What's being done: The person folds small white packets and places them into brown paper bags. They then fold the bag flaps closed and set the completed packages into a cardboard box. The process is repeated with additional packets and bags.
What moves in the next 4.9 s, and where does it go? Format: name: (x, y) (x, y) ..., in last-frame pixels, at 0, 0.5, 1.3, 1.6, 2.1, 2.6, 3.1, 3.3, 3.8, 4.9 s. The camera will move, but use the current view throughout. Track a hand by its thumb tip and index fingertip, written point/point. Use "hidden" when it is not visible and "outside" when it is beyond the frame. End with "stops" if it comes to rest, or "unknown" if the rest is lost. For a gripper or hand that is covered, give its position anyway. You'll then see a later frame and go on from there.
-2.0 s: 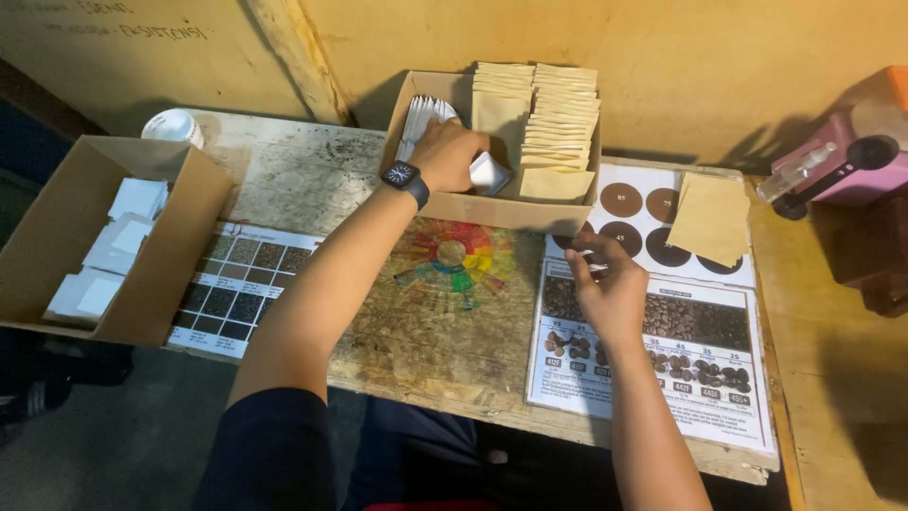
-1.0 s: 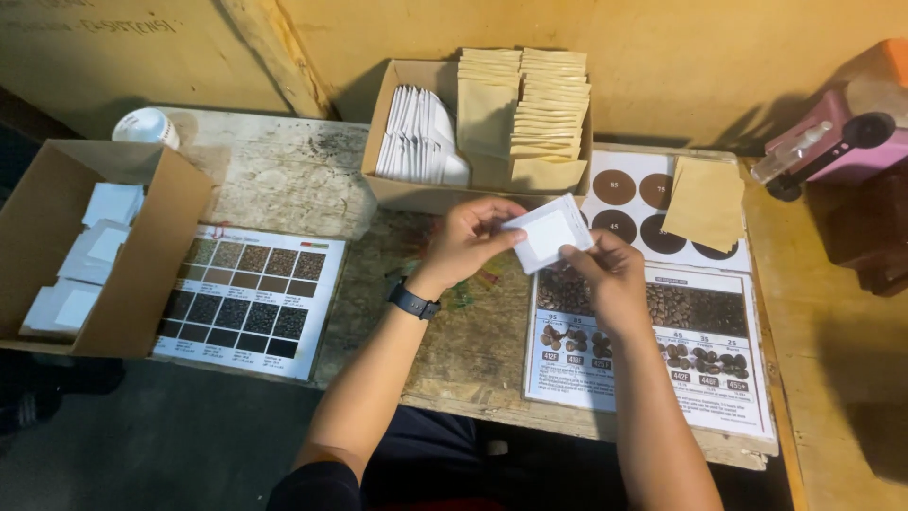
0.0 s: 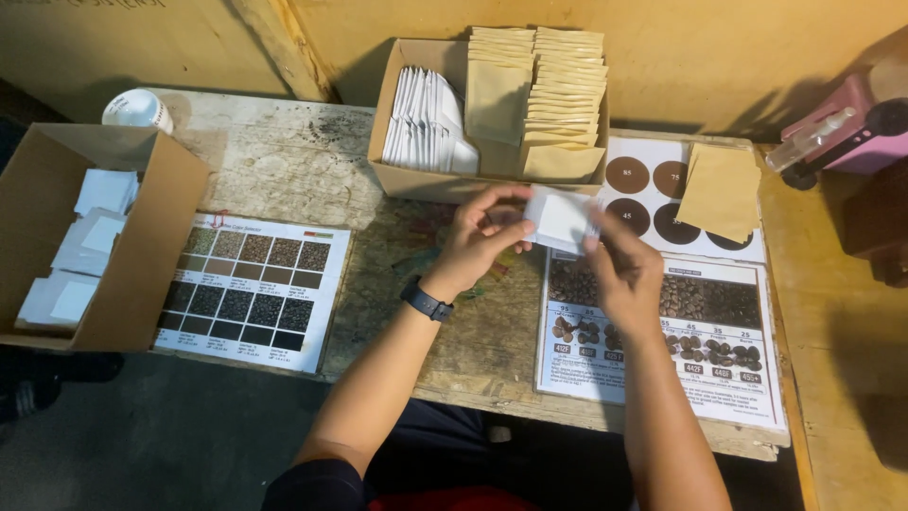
small white packet: (562, 220) (556, 236) (566, 227) (540, 257) (564, 248) (559, 249) (563, 246) (577, 236) (558, 243) (561, 233)
left hand: (533, 227)/(530, 193) (531, 225)/(527, 220) (538, 232)/(536, 231) (535, 226)/(533, 229) (544, 234)/(544, 239) (536, 234)/(542, 234) (538, 234)/(537, 232) (542, 240)/(541, 237) (548, 241)/(548, 234) (542, 220)/(539, 222)
right hand: (583, 241)/(584, 211) (564, 237)/(566, 257) (579, 234)/(576, 235) (537, 279)/(539, 265) (562, 238)/(566, 246) (570, 243)/(570, 235) (560, 245)/(565, 235) (582, 234)/(588, 226) (580, 231)/(572, 242) (558, 250)/(561, 264)

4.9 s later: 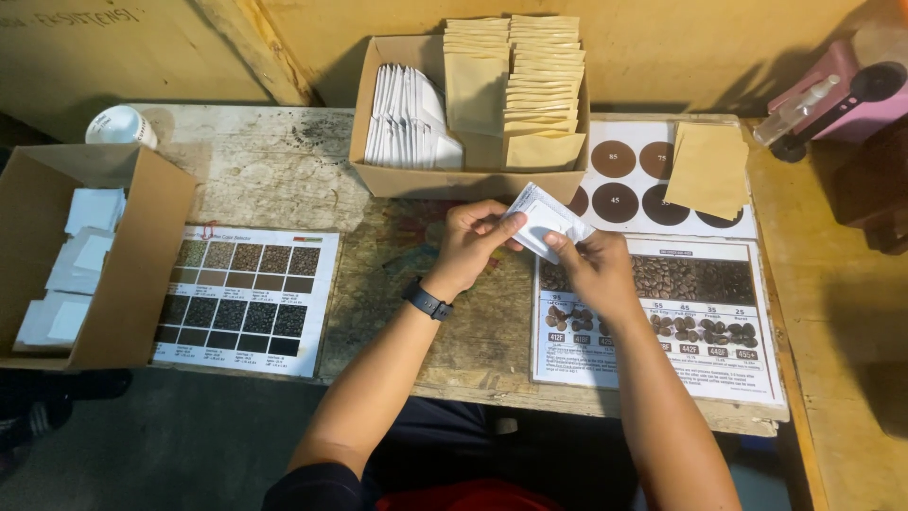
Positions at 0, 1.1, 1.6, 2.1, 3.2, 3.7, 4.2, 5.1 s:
small white packet: (546, 223) (555, 221) (562, 233) (556, 255) (598, 272) stops
brown paper bag: (708, 170) (708, 170) (708, 170) (708, 170) (708, 170) (706, 172) (719, 204) (550, 294)
left hand: (527, 210)/(525, 213) (532, 222)/(526, 237) (542, 239)/(520, 255) (553, 248)/(537, 265) (545, 243)/(547, 234) (548, 247)/(550, 245) (548, 247)/(550, 243) (566, 315)/(575, 246)
right hand: (544, 239)/(548, 254) (558, 233)/(562, 268) (591, 220)/(581, 262) (566, 238)/(565, 244) (650, 235)/(661, 220) (697, 213)/(709, 217) (714, 200)/(714, 213) (553, 296)/(552, 300)

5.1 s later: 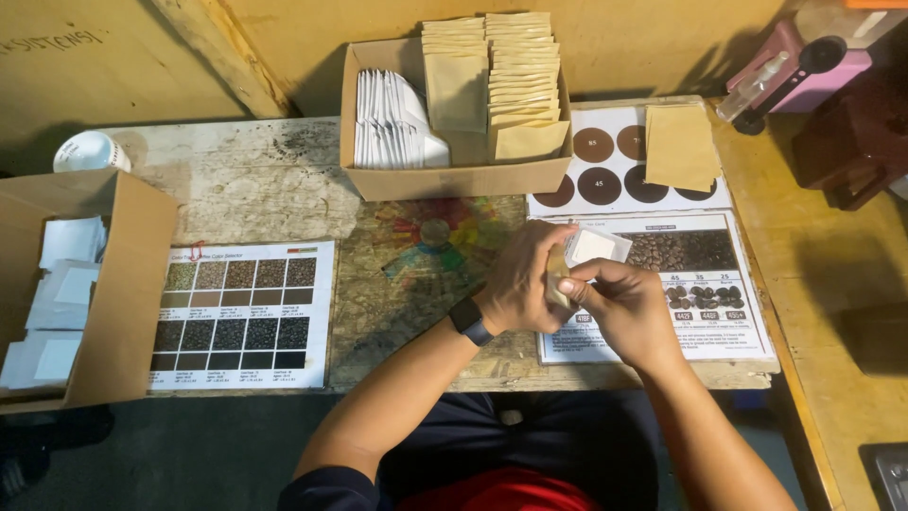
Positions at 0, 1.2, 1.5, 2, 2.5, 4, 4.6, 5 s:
brown paper bag: (559, 273) (573, 280) (579, 281) (583, 286) (576, 284) (480, 223) stops
left hand: (570, 294)/(574, 226) (548, 309)/(596, 235) (548, 305)/(596, 241) (550, 296)/(592, 246) (543, 299)/(588, 246) (489, 205)/(486, 173) (491, 205)/(494, 177) (486, 199)/(497, 183)
right hand: (558, 277)/(557, 281) (589, 295)/(568, 301) (605, 303)/(573, 310) (613, 313)/(606, 326) (590, 295)/(597, 324) (588, 267)/(595, 239) (593, 268)/(599, 226) (589, 267)/(593, 232)

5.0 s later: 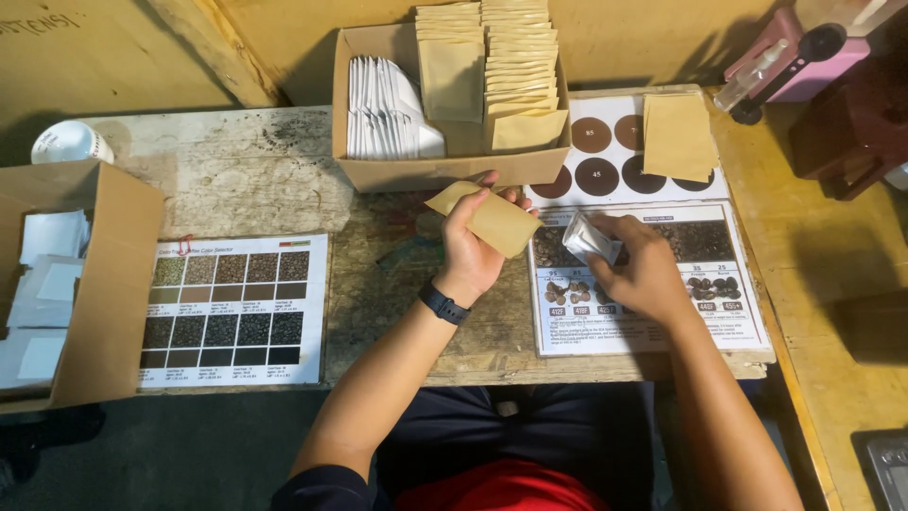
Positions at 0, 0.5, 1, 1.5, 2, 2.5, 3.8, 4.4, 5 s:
small white packet: (590, 240) (571, 267) (559, 267) (560, 266) (553, 275) (557, 268) (580, 260) (581, 258) (568, 258)
brown paper bag: (484, 219) (485, 220) (490, 221) (495, 221) (496, 225) (495, 220) (513, 220) (511, 219) (505, 207)
left hand: (484, 191)/(496, 174) (478, 183)/(497, 184) (486, 184)/(499, 186) (501, 202)/(502, 185) (504, 207)/(502, 190) (503, 211)/(506, 172) (528, 242)/(523, 161) (525, 234)/(544, 222) (520, 236)/(546, 174)
right hand: (589, 259)/(593, 224) (572, 285)/(562, 247) (562, 281)/(551, 249) (564, 275)/(550, 252) (530, 301)/(541, 251) (543, 293)/(562, 262) (573, 251)/(601, 236) (546, 263)/(580, 240) (544, 261)/(577, 239)

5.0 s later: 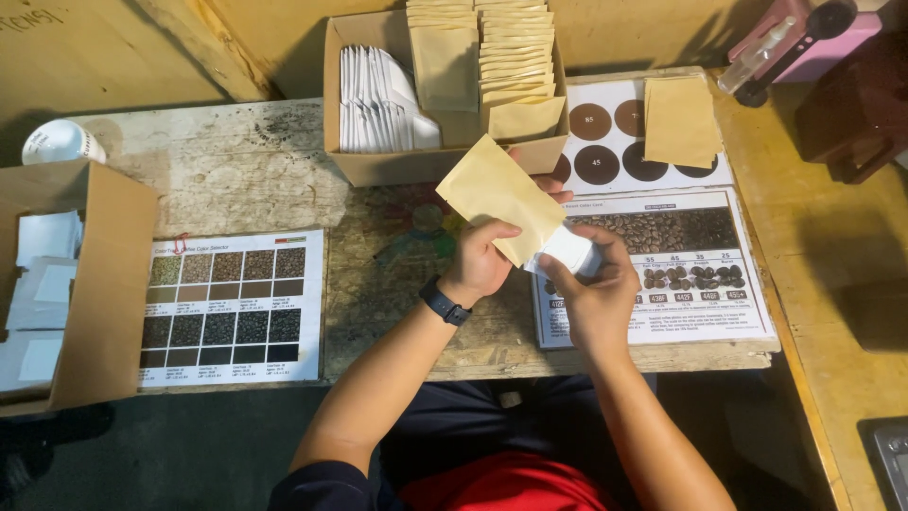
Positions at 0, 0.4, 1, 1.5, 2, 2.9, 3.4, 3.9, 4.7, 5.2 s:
small white packet: (566, 251) (572, 249) (555, 262) (555, 264) (555, 261) (554, 255) (546, 258) (538, 289) (535, 288) (635, 239)
brown paper bag: (501, 200) (507, 202) (503, 198) (506, 203) (508, 202) (501, 202) (496, 199) (517, 212) (523, 218) (575, 190)
left hand: (516, 230)/(543, 164) (527, 229)/(525, 158) (525, 227)/(558, 178) (529, 235)/(532, 157) (527, 227)/(537, 157) (516, 214)/(527, 163) (504, 207)/(528, 169) (521, 208)/(532, 201) (535, 201)/(551, 206) (545, 215)/(527, 189)
right hand: (542, 255)/(576, 231) (548, 251)/(584, 240) (552, 244)/(566, 246) (563, 244)/(570, 240) (562, 240)/(570, 237) (539, 254)/(568, 247) (499, 303)/(518, 257) (538, 310)/(520, 265) (547, 282)/(535, 272) (632, 237)/(629, 223)

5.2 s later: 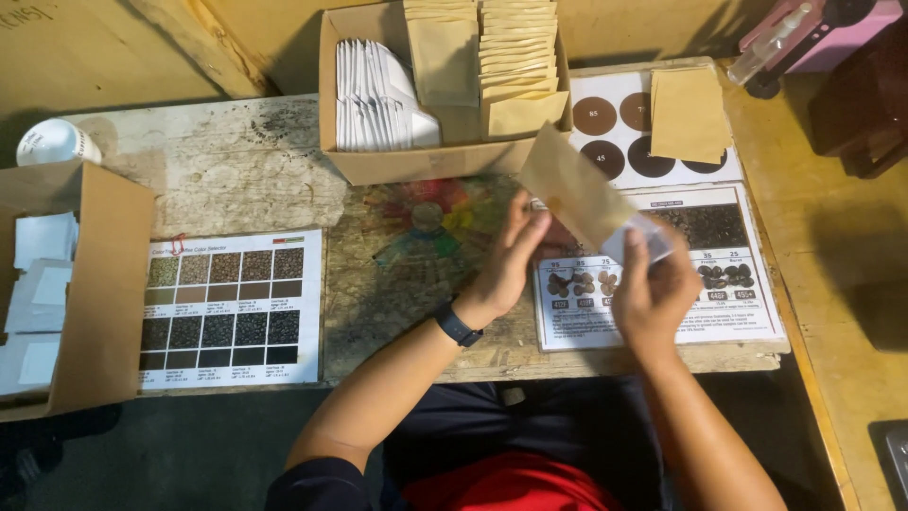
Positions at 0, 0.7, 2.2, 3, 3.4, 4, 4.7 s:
small white packet: (638, 238) (601, 261) (582, 254) (575, 260) (590, 248) (522, 285) hidden
brown paper bag: (576, 187) (537, 243) (534, 244) (526, 242) (576, 193) (517, 220) (526, 233)
left hand: (545, 215)/(527, 186) (531, 265)/(580, 197) (532, 277)/(569, 219) (545, 267)/(567, 231) (578, 271)/(532, 172) (528, 205)/(551, 192) (543, 221)/(568, 196)
right hand: (636, 236)/(632, 221) (596, 251)/(598, 254) (578, 251)/(582, 253) (570, 268)/(568, 254) (606, 246)/(590, 236) (548, 271)/(535, 273) (556, 278)/(555, 282)

